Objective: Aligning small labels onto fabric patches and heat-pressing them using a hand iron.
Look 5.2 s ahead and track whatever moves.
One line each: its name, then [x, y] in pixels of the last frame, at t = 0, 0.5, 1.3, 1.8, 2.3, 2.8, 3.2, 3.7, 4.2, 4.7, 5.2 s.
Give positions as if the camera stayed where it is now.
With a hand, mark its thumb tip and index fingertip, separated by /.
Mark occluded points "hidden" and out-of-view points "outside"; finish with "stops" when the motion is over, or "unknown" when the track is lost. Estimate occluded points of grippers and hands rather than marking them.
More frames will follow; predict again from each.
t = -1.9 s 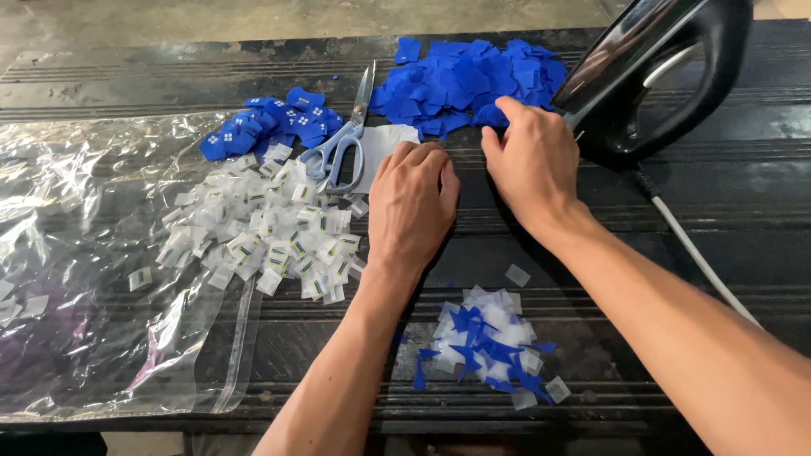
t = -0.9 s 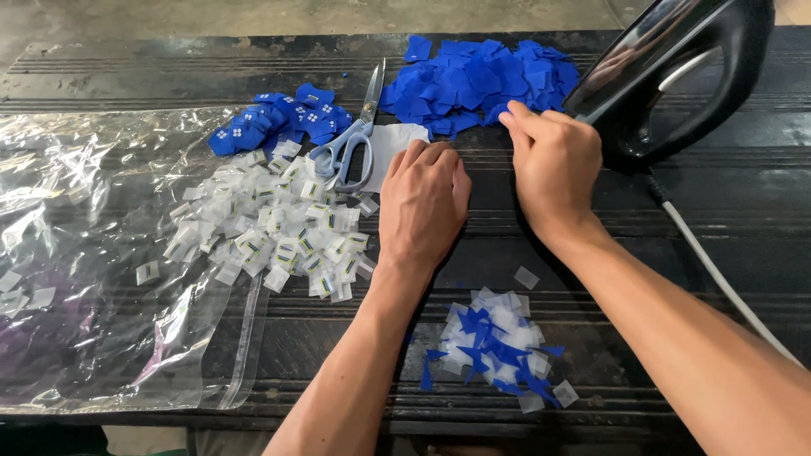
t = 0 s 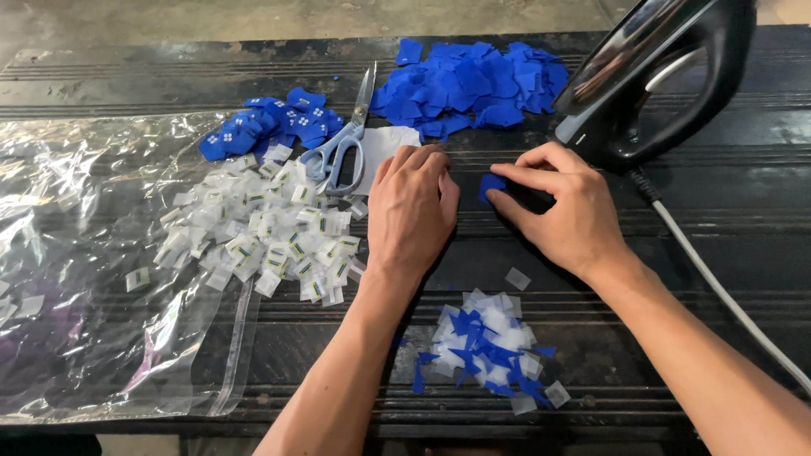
small translucent label: hidden hidden hidden hidden [350, 168] [497, 180] [497, 178] [501, 170] [503, 172] [493, 177] [496, 180]
left hand: [445, 174]/[448, 170] [424, 171]/[433, 151] [354, 208]/[353, 191] [348, 218]/[344, 200] [341, 177]/[343, 156] [484, 172]/[479, 141] [487, 178]/[478, 133] [474, 166]/[476, 144] [480, 190]/[482, 184] [484, 196]/[483, 194] [486, 196]/[488, 185]
right hand: [489, 194]/[492, 169] [492, 190]/[493, 170] [507, 176]/[502, 164] [508, 176]/[500, 166] [509, 172]/[502, 165] [492, 190]/[499, 174] [494, 186]/[497, 173] [502, 180]/[502, 167] [505, 180]/[506, 168] [499, 184]/[495, 173] [496, 188]/[493, 163]

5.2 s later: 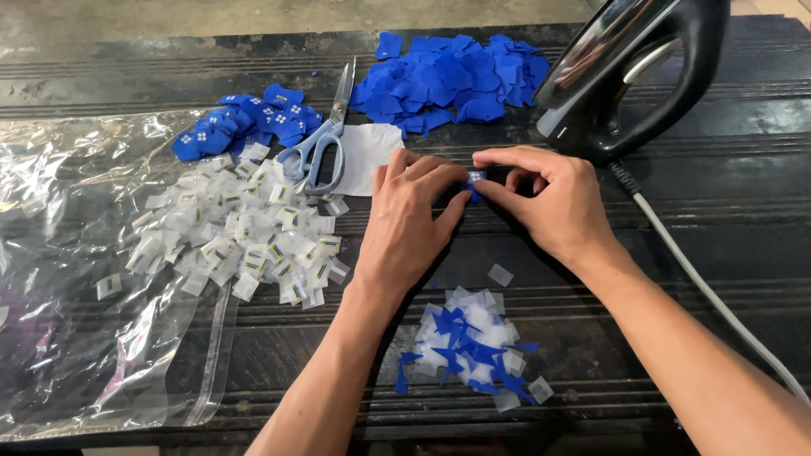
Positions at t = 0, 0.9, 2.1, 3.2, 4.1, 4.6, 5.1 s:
white pressing cloth: [370, 158] [370, 158] [370, 158] [372, 151] [487, 182] [482, 185] [479, 185]
left hand: [467, 193]/[469, 181] [466, 195]/[468, 192] [465, 185]/[464, 183] [396, 169]/[392, 173] [472, 175]/[460, 155] [484, 203]/[463, 167] [472, 196]/[450, 163]
right hand: [476, 185]/[473, 159] [478, 183]/[476, 162] [516, 161]/[497, 149] [510, 161]/[495, 157] [508, 157]/[514, 183] [534, 149]/[533, 157] [523, 155]/[516, 165]

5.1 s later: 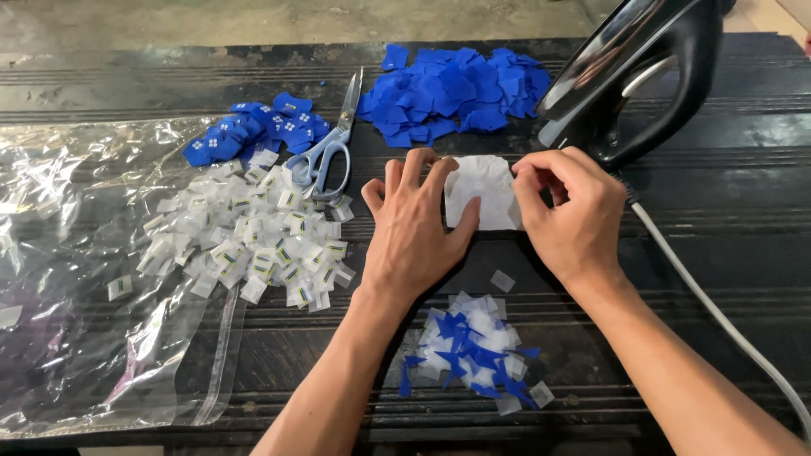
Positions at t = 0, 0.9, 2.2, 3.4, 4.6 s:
black hand iron: [630, 84] [630, 84] [632, 157] [609, 203] [644, 70]
left hand: [476, 204]/[454, 172] [483, 205]/[457, 170] [484, 211]/[460, 179] stops
right hand: [525, 165]/[518, 174] [663, 71]/[713, 95] [613, 66]/[662, 122] [553, 149]/[635, 170] outside/[712, 44]

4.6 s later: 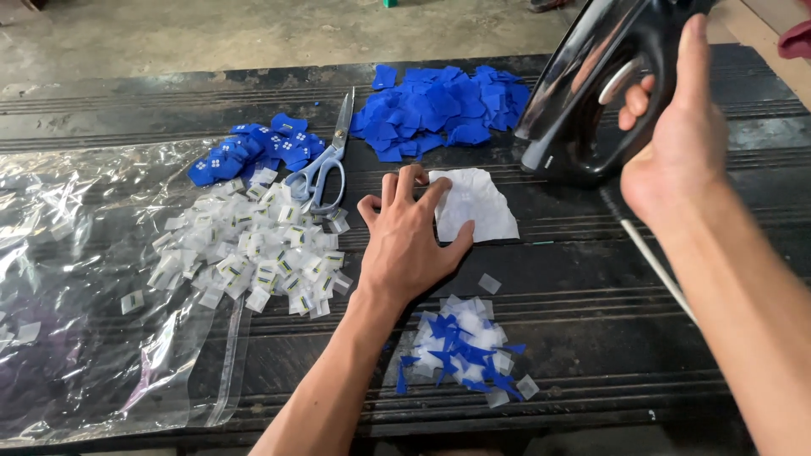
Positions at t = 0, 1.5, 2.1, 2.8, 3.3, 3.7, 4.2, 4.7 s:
white pressing cloth: [471, 205] [471, 201] [478, 196] [473, 187] [467, 172] [452, 166] [391, 177] [379, 180]
left hand: [471, 224]/[448, 192] [472, 227]/[448, 178] [464, 253]/[477, 193] [465, 236]/[472, 212] [450, 197]/[456, 195] [420, 189]/[428, 174] [368, 194]/[376, 183] [362, 205]/[386, 182]
right hand: [695, 18]/[662, 68] [509, 194]/[519, 195] [516, 197]/[522, 192] [521, 193]/[523, 187] [505, 193]/[501, 190] [479, 211]/[467, 213] stops

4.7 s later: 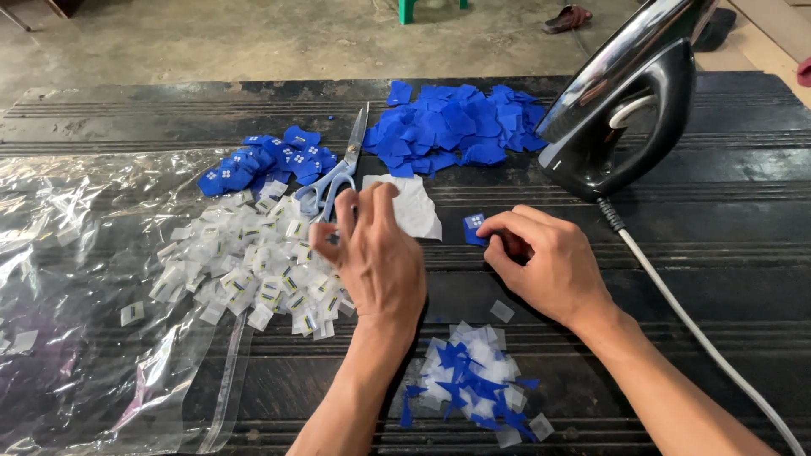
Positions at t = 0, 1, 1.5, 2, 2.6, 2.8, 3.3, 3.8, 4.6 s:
blue fabric patch: [475, 229] [475, 229] [475, 229] [475, 229] [474, 231] [470, 225] [478, 219] [483, 217] [489, 214]
left hand: [372, 225]/[397, 202] [429, 213]/[404, 187] [430, 222]/[407, 194] [413, 212]/[400, 182] [479, 237]/[471, 219] [475, 234]/[474, 216] [484, 236]/[480, 195] [486, 245]/[480, 188] [476, 229]/[472, 184]
right hand: [492, 237]/[481, 235] [495, 236]/[483, 237] [492, 236]/[481, 237] [490, 235]/[484, 236] [485, 231]/[485, 211] [491, 225]/[485, 204] [480, 220]/[491, 215] [479, 226]/[491, 213] [487, 220]/[486, 208]

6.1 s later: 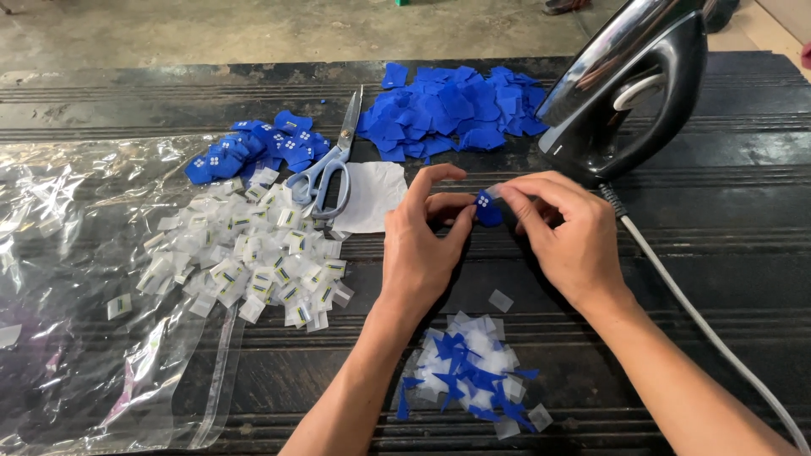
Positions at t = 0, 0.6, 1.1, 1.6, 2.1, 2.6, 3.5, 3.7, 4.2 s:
blue fabric patch: [488, 209] [486, 211] [487, 212] [455, 184] [307, 115] [286, 124] stops
small translucent label: [494, 191] [504, 310] [499, 318] stops
left hand: [471, 214]/[464, 174] [468, 211]/[464, 177] [472, 214]/[466, 179] [441, 187]/[445, 171] [300, 124]/[286, 119] [395, 140]/[405, 155] [457, 187]/[459, 193] [454, 188]/[459, 193] [441, 183]/[448, 188]
right hand: [502, 187]/[499, 191] [492, 298]/[502, 315] [491, 259]/[501, 280] [497, 193]/[497, 172] [492, 200]/[485, 189] [488, 200]/[482, 192] [477, 150]/[475, 132] [479, 149]/[475, 133] [477, 142]/[475, 132]

